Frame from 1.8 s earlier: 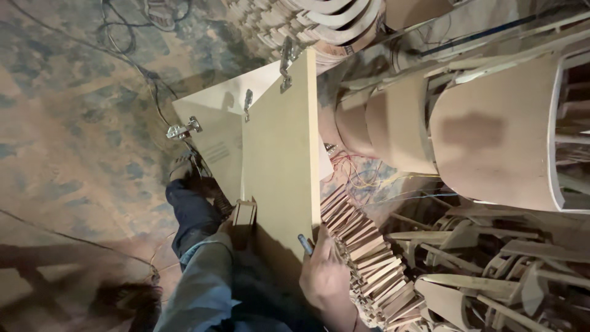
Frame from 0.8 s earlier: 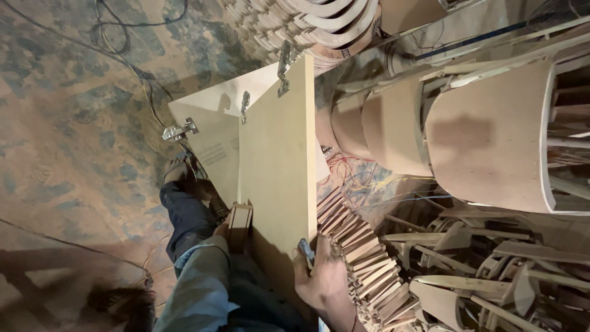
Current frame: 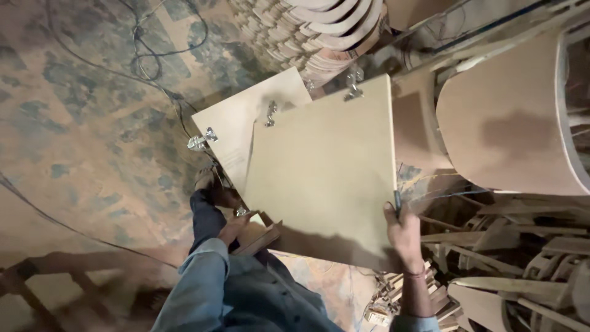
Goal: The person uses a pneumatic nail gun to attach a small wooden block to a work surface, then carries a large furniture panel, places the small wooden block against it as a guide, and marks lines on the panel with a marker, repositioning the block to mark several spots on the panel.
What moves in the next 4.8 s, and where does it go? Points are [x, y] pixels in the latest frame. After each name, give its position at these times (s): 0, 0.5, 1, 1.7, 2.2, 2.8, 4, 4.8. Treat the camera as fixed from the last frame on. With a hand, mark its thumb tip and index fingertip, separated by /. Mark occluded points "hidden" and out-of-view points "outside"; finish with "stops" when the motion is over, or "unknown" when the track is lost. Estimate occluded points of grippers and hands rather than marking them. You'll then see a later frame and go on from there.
plain MDF panel with hinges: [323, 175] [310, 174] [307, 181] [304, 181] [305, 178] [336, 154] [300, 162] [298, 147]
small wooden guide block: [258, 234] [236, 224] [235, 231] [237, 228] [241, 232] [235, 240] [254, 254] [260, 261]
dark marker pen: [397, 202] [345, 222] [339, 210] [337, 206] [340, 209] [393, 182] [373, 174] [355, 185]
left hand: [255, 219]/[254, 221] [230, 213]/[228, 212] [228, 220]/[225, 219] [229, 215]/[228, 215] [231, 218]/[233, 211] [233, 215]/[222, 223] [259, 222]/[250, 226] [265, 226]/[252, 236]
right hand: [387, 205]/[393, 208] [344, 228]/[354, 217] [331, 219]/[345, 218] [330, 214]/[341, 214] [331, 216]/[343, 215] [388, 183]/[395, 187] [367, 167]/[369, 167] [354, 176]/[346, 174]

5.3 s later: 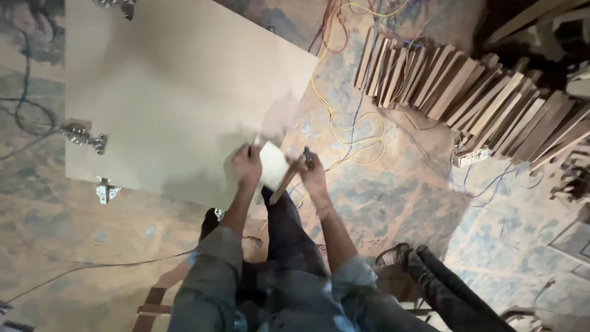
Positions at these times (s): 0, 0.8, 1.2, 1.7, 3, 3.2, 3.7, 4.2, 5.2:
small wooden guide block: [277, 169] [291, 83] [292, 79] [300, 72] [307, 78] [301, 81] [292, 84] [293, 85] [303, 87]
dark marker pen: [308, 158] [322, 78] [324, 61] [328, 50] [327, 47] [322, 51] [315, 56] [316, 57] [286, 126]
left hand: [258, 135]/[255, 145] [302, 109]/[282, 72] [314, 99]/[278, 72] [307, 89]/[287, 70] [304, 58]/[308, 56] [295, 63]/[305, 56] [284, 90]/[297, 62] [285, 89]/[299, 63] [292, 90]/[304, 67]
right hand: [293, 149]/[295, 150] [304, 57]/[303, 60] [302, 63]/[312, 47] [308, 58]/[312, 61] [309, 51]/[313, 55] [305, 56]/[312, 61] [297, 61]/[301, 65] [296, 61]/[302, 56] [279, 116]/[272, 102]

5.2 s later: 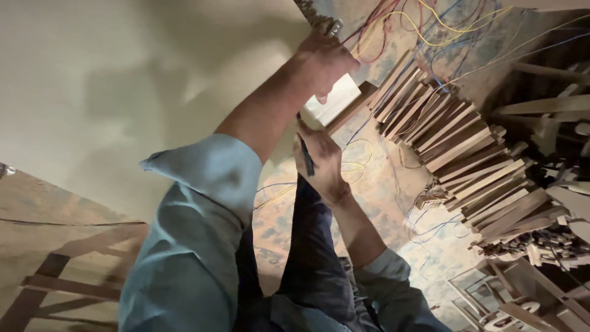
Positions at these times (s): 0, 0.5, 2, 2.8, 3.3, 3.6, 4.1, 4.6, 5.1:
small wooden guide block: [333, 100] [334, 102] [296, 120] [288, 124] [287, 127] [288, 126] [288, 125] [298, 122] [303, 118]
dark marker pen: [306, 155] [313, 162] hidden [303, 155] [302, 158] [300, 157] [302, 155] [338, 154] [317, 171]
left hand: [318, 98]/[344, 75] [319, 99]/[339, 80] [296, 172]/[285, 124] [288, 151]/[279, 126] [289, 150]/[282, 126] [290, 149]/[283, 125] [279, 130]/[249, 65] [290, 122]/[262, 51] [301, 120]/[280, 45]
right hand: [299, 137]/[300, 119] [312, 146]/[315, 134] [297, 139]/[301, 133] [286, 142]/[293, 135] [287, 141]/[292, 144] [287, 140]/[294, 142] [288, 137]/[292, 135] [322, 151]/[323, 141] [274, 166]/[267, 147]

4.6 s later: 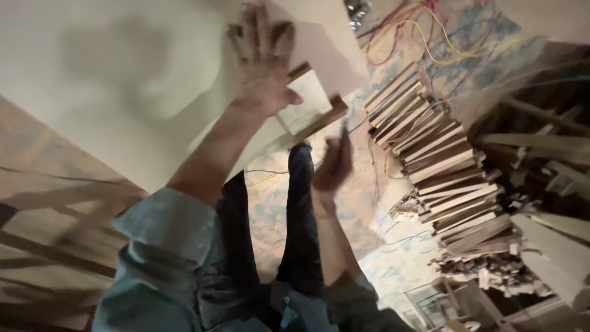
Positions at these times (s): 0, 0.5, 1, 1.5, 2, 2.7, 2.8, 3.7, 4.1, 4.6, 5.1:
plain MDF panel with hinges: [171, 51] [171, 51] [171, 51] [171, 51] [171, 51] [171, 51] [171, 51] [178, 30] [175, 27] [178, 7] outside
small wooden guide block: [307, 103] [313, 100] [316, 103] [313, 102] [311, 98] [264, 201] [247, 184] [212, 190] [257, 202] [277, 214] [263, 215]
dark marker pen: [342, 143] [318, 156] [293, 170] [311, 179] [329, 188] [361, 174] [356, 173] hidden hidden hidden hidden
left hand: [299, 103]/[286, 22] [311, 102]/[306, 20] [313, 102]/[307, 24] [310, 102]/[305, 23] [324, 129]/[304, 78] [278, 215]/[250, 192] [270, 200]/[235, 178] [219, 198]/[189, 179] [265, 214]/[232, 195] [286, 222]/[251, 202] [280, 224]/[243, 211]
right hand: [327, 137]/[329, 128] [276, 142]/[274, 121] [290, 160]/[290, 151] [263, 165]/[259, 150] [323, 192]/[322, 182] [356, 176]/[351, 167] [352, 177]/[347, 167] [345, 42]/[345, 51] [349, 46]/[338, 51] [377, 60]/[366, 57] [285, 179]/[291, 166]

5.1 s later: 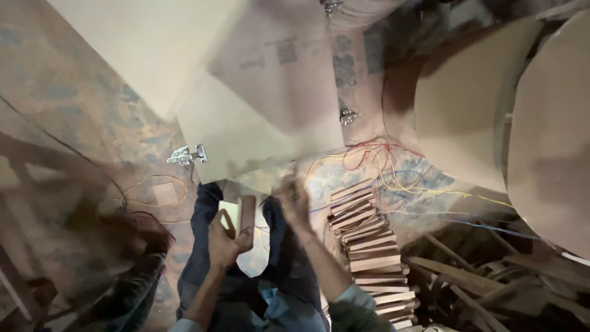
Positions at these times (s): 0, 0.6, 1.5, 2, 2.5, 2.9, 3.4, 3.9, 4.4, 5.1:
small wooden guide block: [237, 220] [253, 192] [326, 85] [318, 85] [338, 102] [347, 48] [332, 19] [331, 16] [325, 18] [327, 18]
dark marker pen: hidden [282, 188] [348, 74] [352, 75] [364, 91] [361, 56] [358, 7] [355, 4] [353, 7] [352, 8]
hinged MDF panel with printed markings: [267, 88] [267, 88] [240, 78] [247, 74] [264, 79] [250, 70] stops
left hand: [248, 231]/[222, 212] [277, 208]/[245, 189] [189, 94]/[167, 90] [190, 105]/[168, 107] [201, 102]/[177, 107] [316, 79]/[293, 53] [336, 44]/outside [327, 42]/outside [322, 23]/outside [320, 33]/[317, 3]
right hand: [276, 185]/[281, 182] [267, 196]/[274, 186] [339, 76]/[337, 70] [336, 79]/[334, 79] [353, 94]/[348, 93] [365, 35]/[368, 37] [341, 24]/[345, 8] [338, 19]/[342, 2] [336, 28]/[345, 3] [335, 28]/[342, 1]

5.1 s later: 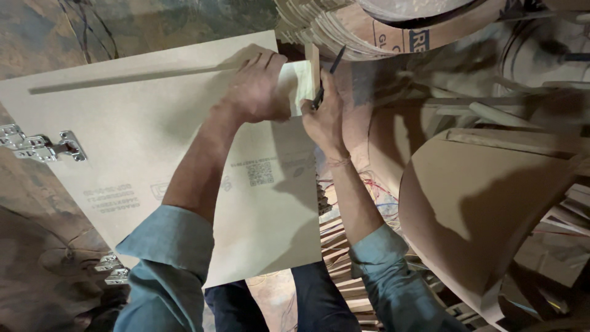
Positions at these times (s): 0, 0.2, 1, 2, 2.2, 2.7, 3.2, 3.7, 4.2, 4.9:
small wooden guide block: [293, 89] [290, 88] [291, 90] [292, 88] [293, 88] [298, 119] [296, 140] stops
dark marker pen: [329, 77] [330, 76] [328, 172] [311, 138] [267, 152] [330, 134] [330, 155] stops
left hand: [283, 110]/[280, 65] [286, 94]/[293, 60] [286, 97]/[289, 73] [286, 95]/[296, 60] [289, 94]/[298, 56] [287, 148]/[295, 113] [285, 166]/[287, 137] [287, 167]/[287, 139] [287, 169]/[286, 139] [286, 158]/[283, 140]
right hand: [305, 100]/[315, 68] [304, 100]/[314, 68] [329, 175]/[325, 156] [304, 140]/[304, 132] [266, 159]/[265, 148] [318, 140]/[323, 128] [315, 163]/[322, 151] [316, 167]/[324, 157] stops

